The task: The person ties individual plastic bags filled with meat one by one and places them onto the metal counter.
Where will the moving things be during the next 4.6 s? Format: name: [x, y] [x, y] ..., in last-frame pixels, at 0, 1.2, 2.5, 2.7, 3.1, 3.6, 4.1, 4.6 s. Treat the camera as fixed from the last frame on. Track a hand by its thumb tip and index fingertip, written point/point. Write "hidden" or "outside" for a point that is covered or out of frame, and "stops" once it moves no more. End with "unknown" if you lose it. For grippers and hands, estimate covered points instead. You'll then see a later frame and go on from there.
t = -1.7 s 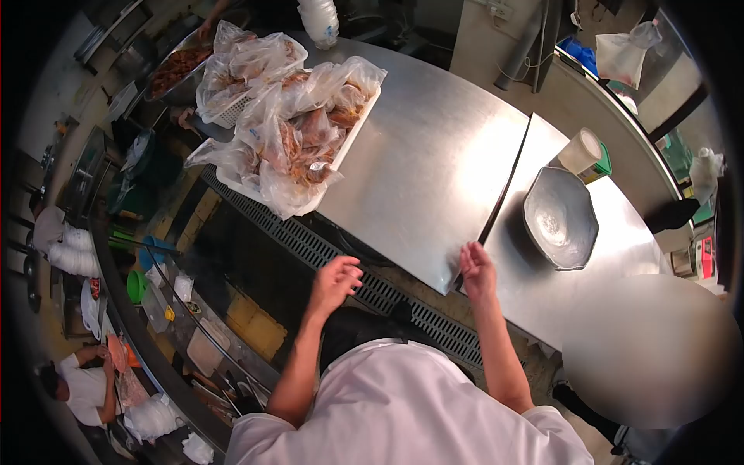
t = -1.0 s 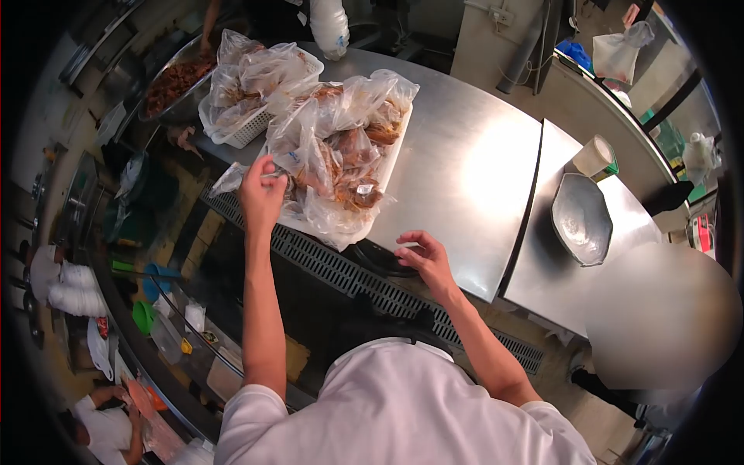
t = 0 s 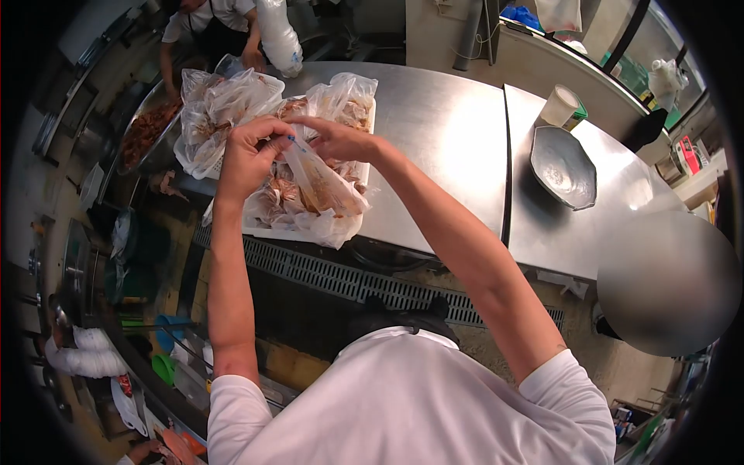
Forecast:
small clear plastic bag of meat: [325, 186] [336, 178] [393, 198] [396, 223] [438, 243] [409, 189] [419, 202] [422, 213]
left hand: [291, 139]/[293, 136] [323, 147]/[311, 128] [420, 178]/[418, 169] [355, 162]/[372, 182] [447, 202]/[437, 183] [424, 208]/[438, 217] [438, 209]/[433, 174] [428, 206]/[420, 185]
right hand: [312, 155]/[285, 123] [344, 125]/[338, 118] [395, 197]/[396, 189] [399, 217]/[401, 211] [423, 215]/[429, 224] [432, 181]/[429, 176] [440, 191]/[433, 190] [435, 204]/[432, 201]

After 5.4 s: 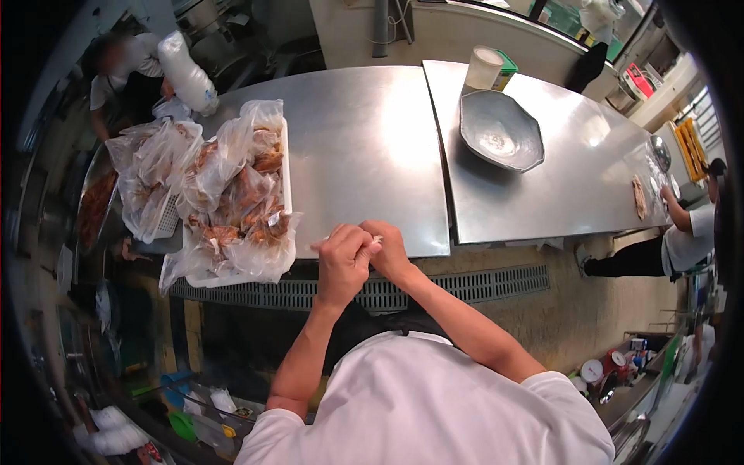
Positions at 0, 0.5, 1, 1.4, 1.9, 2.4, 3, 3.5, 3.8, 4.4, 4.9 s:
small clear plastic bag of meat: [374, 242] [402, 132] [418, 127] stops
gray octagonal dish: [501, 131] [501, 131] [498, 126] [527, 120] stops
large white plastic tray: [236, 202] [236, 202] [236, 202] [236, 202] [236, 202] [236, 202] [261, 203] [281, 175] stops
clear plastic bag of meat: hidden hidden [218, 226] [218, 226] [218, 226] [218, 226] [218, 226] [258, 209] [254, 191] [278, 190] [283, 184]
left hand: [373, 238]/[364, 240] [338, 252]/[333, 242] [340, 259]/[336, 250] [347, 231]/[343, 223] [330, 243]/[327, 231] [191, 291]/[184, 300] [217, 279]/[221, 277] [220, 231]/[211, 227] [242, 190]/[236, 193] [259, 199]/[253, 202] [243, 198]/[237, 200]
right hand: [359, 237]/[363, 230] [414, 135]/[419, 133] [482, 137]/[470, 139] [511, 131]/[503, 127] [410, 153]/[417, 141] [288, 202]/[292, 196] [308, 195]/[313, 193] [351, 158]/[354, 153] [282, 179]/[258, 162] [300, 162]/[291, 154] [284, 141]/[285, 135]

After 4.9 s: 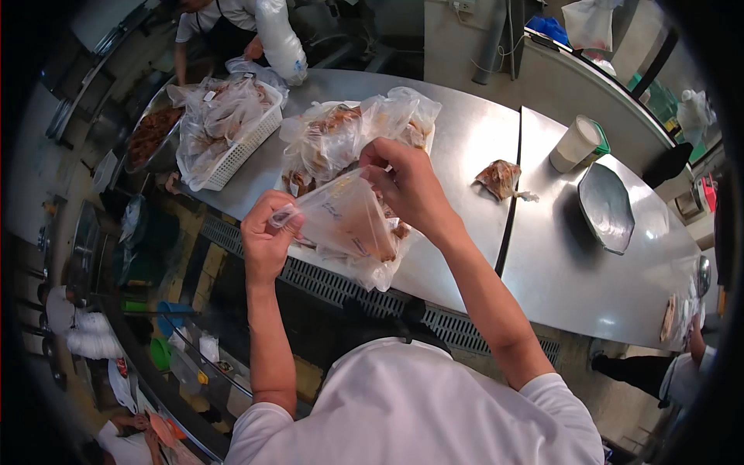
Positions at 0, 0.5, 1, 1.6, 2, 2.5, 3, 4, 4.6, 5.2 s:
clear plastic bag of meat: [352, 219] [365, 213] [364, 224] [357, 247] [363, 232] [353, 237] [390, 225] [481, 215] [457, 228] [502, 221]
left hand: [306, 215]/[299, 215] [346, 195]/[345, 183] [349, 213]/[334, 192] [265, 160]/[282, 175] [348, 238]/[347, 222] [380, 215]/[393, 219] [388, 221]/[384, 198] [414, 230]/[411, 226] [460, 246]/[461, 243] [364, 101]/[358, 95]
right hand: [368, 171]/[371, 166] [353, 247]/[355, 188] [358, 203]/[348, 195] [361, 251]/[357, 251] [386, 228]/[377, 220] [365, 216]/[362, 216] [392, 210]/[393, 206] [491, 217]/[495, 217] [467, 227]/[476, 223] [444, 187]/[462, 157]

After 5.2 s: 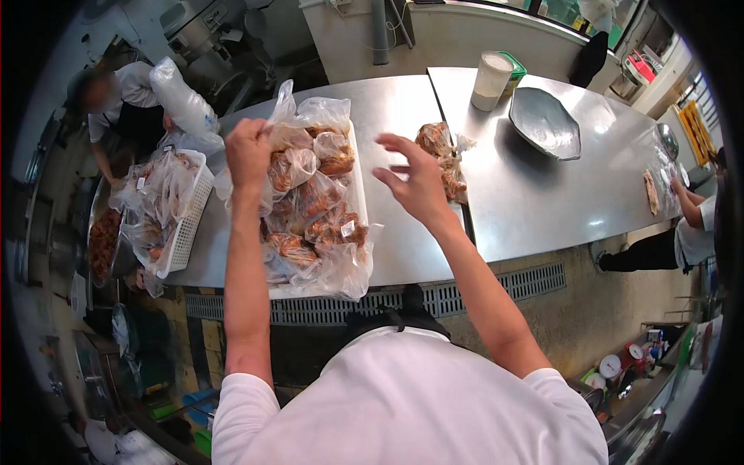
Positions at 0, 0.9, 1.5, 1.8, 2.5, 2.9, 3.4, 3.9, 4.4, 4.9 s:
clear plastic bag of meat: [291, 166] [320, 223] [364, 232] [383, 259] [358, 196] [357, 219] [369, 240] [403, 215] [463, 143] [463, 143]
clear plastic bag of meat: hidden hidden [272, 170] [272, 170] [272, 170] [272, 170] [272, 170] [272, 170] [276, 169] [283, 213]
left hand: [274, 128]/[267, 125] [312, 196]/[318, 188] [359, 208]/[353, 193] [251, 192]/[255, 176] [362, 255]/[367, 270] [365, 230]/[355, 193] [351, 222]/[347, 216] [412, 245]/[408, 244] [241, 176]/[230, 175] [226, 161]/[228, 168]
right hand: [376, 174]/[381, 139] [330, 202]/[333, 161] [351, 217]/[343, 218] [376, 241]/[359, 237] [380, 204]/[373, 196] [363, 209]/[363, 211] [365, 222]/[360, 222] [409, 212]/[416, 210] [378, 196]/[377, 172] [289, 194]/[274, 177]

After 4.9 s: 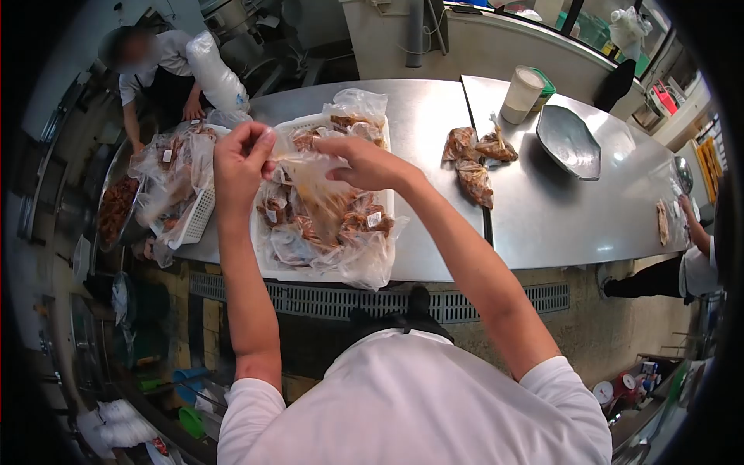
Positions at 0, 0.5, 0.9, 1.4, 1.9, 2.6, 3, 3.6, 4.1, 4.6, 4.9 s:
clear plastic bag of meat: [320, 192] [340, 208] [360, 208] [387, 207] [367, 226] [369, 255] [385, 196] [381, 249] [378, 206] [386, 223] [397, 231]
left hand: [272, 130]/[273, 138] [309, 176]/[311, 163] [374, 169]/[379, 157] [375, 205]/[375, 185] [303, 153]/[326, 179] [348, 244]/[352, 228] [338, 210]/[341, 225] [353, 221]/[359, 211] [383, 209]/[379, 170] [373, 204]/[369, 197] [388, 219]/[388, 213]
right hand: [328, 174]/[315, 155] [338, 174]/[338, 164] [351, 228]/[348, 194] [387, 180]/[376, 189] [363, 228]/[358, 212] [360, 268]/[359, 244] [384, 194]/[385, 182] [381, 219]/[378, 214] [388, 191]/[382, 180] [384, 213]/[385, 210] [394, 224]/[403, 216]

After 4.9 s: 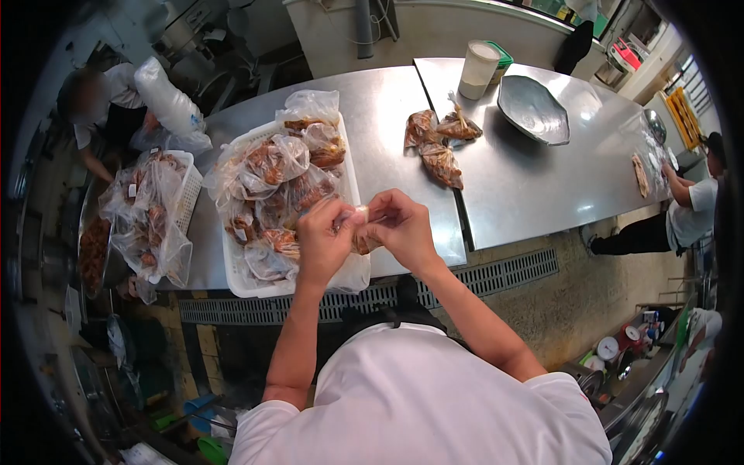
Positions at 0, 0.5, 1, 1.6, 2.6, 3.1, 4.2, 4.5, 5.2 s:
clear plastic bag of meat: [364, 231] [439, 148] [449, 140] stops
labeled clear plastic bag of meat: [270, 163] [270, 163] [271, 160] [310, 222] [329, 212] [318, 236] [321, 255] [318, 233] [359, 242]
left hand: [353, 221]/[351, 215] [271, 191]/[260, 176] [259, 137]/[254, 135] [288, 245]/[281, 222] [307, 206]/[277, 182] [267, 192]/[286, 203] [281, 226]/[292, 217] [319, 226]/[303, 201] [363, 236]/[361, 233]
right hand: [360, 225]/[368, 215] [424, 159]/[437, 130] [339, 180]/[330, 146] [317, 173]/[318, 169] [325, 180]/[321, 180] [309, 235]/[310, 223] [302, 225]/[308, 228] [319, 210]/[317, 206] [361, 241]/[367, 233]

